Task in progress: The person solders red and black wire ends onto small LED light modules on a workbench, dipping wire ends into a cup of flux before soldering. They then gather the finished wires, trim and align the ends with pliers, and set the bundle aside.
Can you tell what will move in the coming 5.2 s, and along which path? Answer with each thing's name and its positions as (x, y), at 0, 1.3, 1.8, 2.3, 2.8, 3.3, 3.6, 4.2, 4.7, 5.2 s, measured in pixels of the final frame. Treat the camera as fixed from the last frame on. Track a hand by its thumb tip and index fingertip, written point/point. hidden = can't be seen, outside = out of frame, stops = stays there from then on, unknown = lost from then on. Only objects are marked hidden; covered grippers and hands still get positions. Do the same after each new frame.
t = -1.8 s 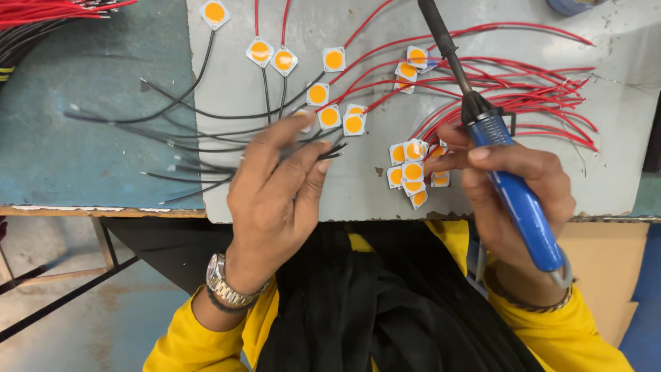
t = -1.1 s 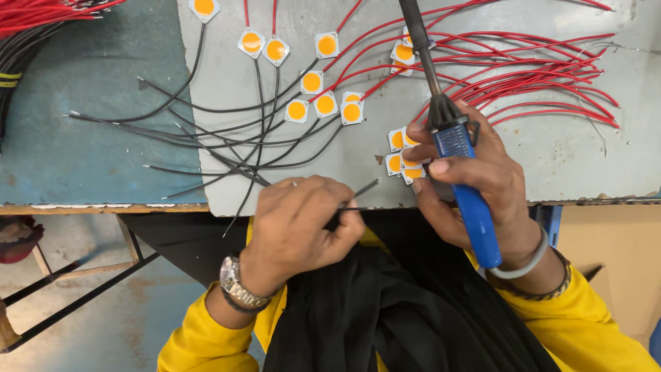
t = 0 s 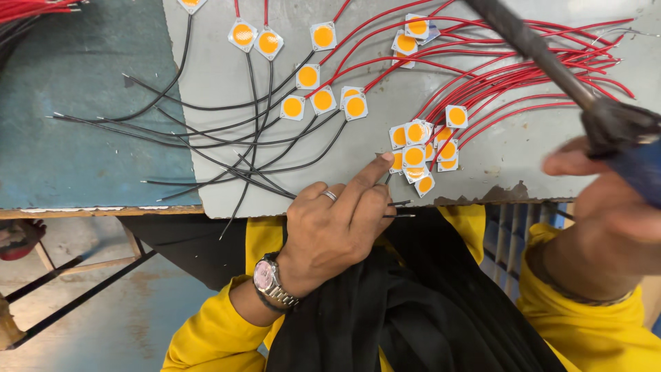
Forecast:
blue-handled soldering iron: (620, 139) (549, 210) (610, 196) (492, 219) (468, 221) (484, 218) (461, 225) (485, 220) (528, 151) (456, 154)
small square LED module: (397, 161) (395, 158) (385, 162) (355, 174) (353, 175) (354, 176) (353, 176) (352, 177) (345, 168) (336, 124)
few loose black wires: (393, 210) (388, 205) (373, 221) (338, 225) (342, 226) (344, 227) (344, 226) (345, 225) (315, 200) (278, 167)
pile of LED modules with red leads: (449, 132) (449, 132) (449, 132) (449, 132) (449, 132) (449, 132) (449, 132) (449, 132) (449, 132) (424, 135)
left hand: (390, 194)/(371, 196) (378, 197)/(363, 197) (371, 204)/(355, 199) (326, 213)/(318, 203) (327, 213)/(311, 215) (332, 214)/(316, 212) (333, 218)/(315, 214) (335, 216)/(316, 214) (325, 199)/(310, 196) (281, 170)/(277, 151)
right hand: (606, 185)/(626, 146) (575, 227)/(567, 203) (623, 212)/(612, 192) (516, 232)/(522, 204) (474, 219)/(481, 204) (500, 225)/(508, 204) (461, 229)/(467, 207) (494, 230)/(504, 210) (558, 208)/(548, 159) (403, 186)/(435, 176)

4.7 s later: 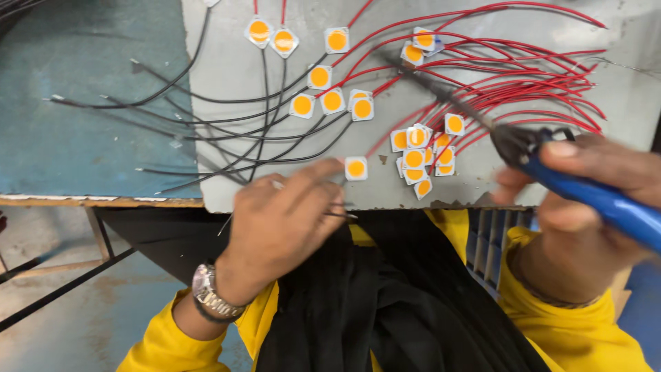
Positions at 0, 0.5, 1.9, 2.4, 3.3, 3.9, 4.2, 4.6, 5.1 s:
blue-handled soldering iron: (532, 155) (464, 157) (442, 125) (413, 139) (574, 156) (484, 208) (468, 215) (483, 209) (469, 212)
small square LED module: (356, 168) (354, 128) (350, 120) stops
few loose black wires: (334, 194) (305, 160) (332, 198) (350, 220) (347, 216) (349, 213) stops
pile of LED modules with red leads: (446, 136) (432, 142) (424, 149) (457, 136) stops
left hand: (340, 196)/(327, 192) (307, 163)/(306, 145) (341, 190)/(336, 188) (348, 198)/(334, 203) (338, 193)/(328, 193) (341, 196)/(333, 190) stops
right hand: (559, 204)/(548, 163) (411, 187)/(448, 175) (403, 165)/(426, 145) (383, 197)/(400, 170) (586, 207)/(624, 160) (481, 198)/(496, 189) (451, 211)/(468, 203) (476, 202)/(489, 189) (461, 206)/(477, 198)

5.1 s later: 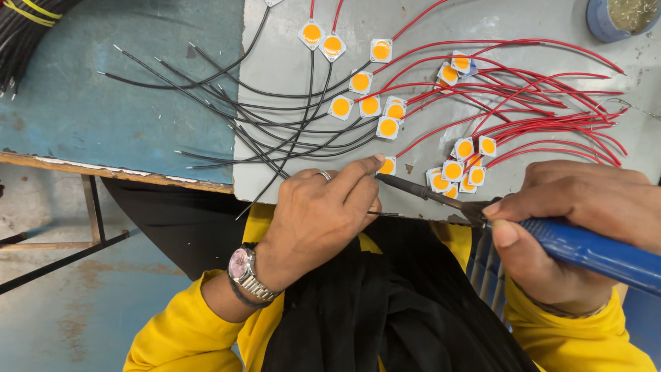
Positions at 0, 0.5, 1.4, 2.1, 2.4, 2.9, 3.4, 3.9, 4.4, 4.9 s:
blue-handled soldering iron: (501, 219) (545, 218) (484, 148) (466, 132) (454, 120) (429, 134) (464, 150) (559, 221) (510, 215) (522, 214)
small square LED module: (386, 166) (386, 166) (390, 137) (382, 137) stops
small square LED module: hidden hidden hidden (423, 162) (423, 162) (394, 164) stops
few loose black wires: (374, 213) (375, 213) (365, 163) (382, 183) (380, 185) (381, 187) hidden hidden hidden hidden
pile of LED modules with red leads: (483, 152) (483, 152) (442, 170) (433, 170) (429, 171) (471, 162) stops
left hand: (368, 196)/(358, 192) (369, 195)/(357, 191) (357, 167)/(354, 155) (367, 191)/(370, 183) (369, 192)/(368, 187) (370, 189)/(369, 186) (366, 194)/(361, 181) stops
right hand: (495, 213)/(509, 208) (544, 207)/(555, 198) (452, 183)/(472, 169) (421, 178)/(448, 152) (420, 176)/(441, 145) (395, 172)/(416, 156) (429, 190)/(453, 167) (585, 220)/(590, 198) (520, 203)/(533, 195) (536, 204)/(544, 193)

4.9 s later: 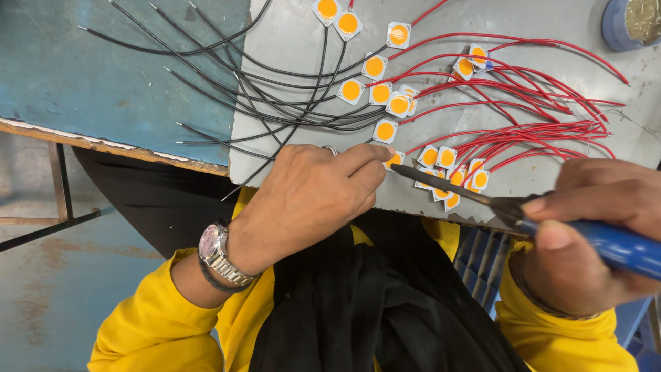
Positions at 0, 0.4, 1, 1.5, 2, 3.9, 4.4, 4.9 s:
blue-handled soldering iron: (527, 219) (517, 215) (548, 216) (571, 199) (559, 184) (606, 187) (628, 169) (627, 160)
small square LED module: (395, 160) (395, 159) (394, 160) (397, 155) (403, 143) hidden hidden hidden
bunch of LED modules with red and black leads: (374, 67) (374, 67) (374, 67) (374, 67) (379, 67) hidden hidden outside
left hand: (366, 189)/(361, 175) (367, 189)/(362, 175) (367, 190)/(363, 175) (374, 184)/(365, 177) (345, 74)/outside unknown
right hand: (543, 210)/(549, 199) (535, 208)/(542, 196) (569, 212)/(573, 199) (609, 204)/(597, 199) (586, 198)/(573, 196) (631, 235)/(585, 207) (656, 227)/(609, 193) (649, 215)/(608, 182)

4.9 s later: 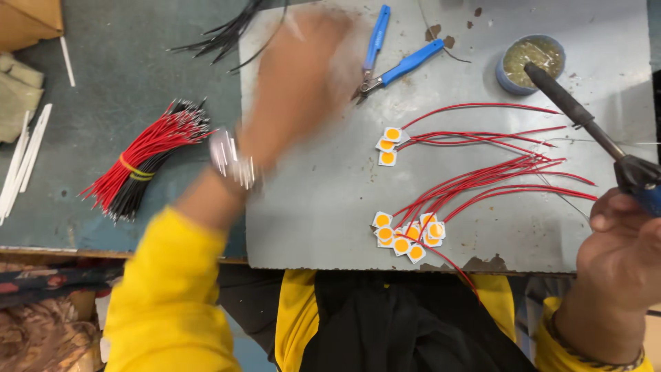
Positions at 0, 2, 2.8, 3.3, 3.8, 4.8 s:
banded bundle of red and black wires: (143, 163) hidden (204, 198) (265, 253) (261, 262) (273, 259)

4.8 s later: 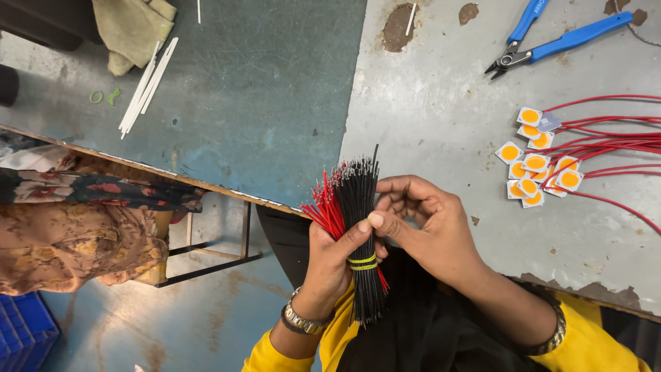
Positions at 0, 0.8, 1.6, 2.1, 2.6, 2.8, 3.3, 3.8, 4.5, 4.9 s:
banded bundle of red and black wires: (356, 232) (353, 237) (352, 241) (341, 240) (342, 239) (332, 238) (323, 239) (331, 246) (255, 120) (255, 120)
handful of black wires: hidden hidden hidden (378, 199) (384, 199) (380, 203) (404, 210) (437, 212) (453, 266) (457, 262)
left hand: (368, 222)/(372, 209) (362, 233)/(368, 211) (378, 239)/(370, 219) (357, 224)/(360, 210) (363, 221)/(357, 207) (351, 229)/(347, 210) (341, 238)/(330, 209) (356, 244)/(355, 246) (390, 233)/(394, 221) (440, 276)/(466, 278)
right hand: (376, 218)/(376, 193) (375, 217)/(372, 198) (370, 219)/(382, 224) (370, 213)/(365, 211) (372, 211)/(368, 204) (370, 215)/(364, 209) (379, 218)/(372, 214) (458, 206)/(460, 199) (461, 285)/(462, 271) (478, 286)/(462, 237)

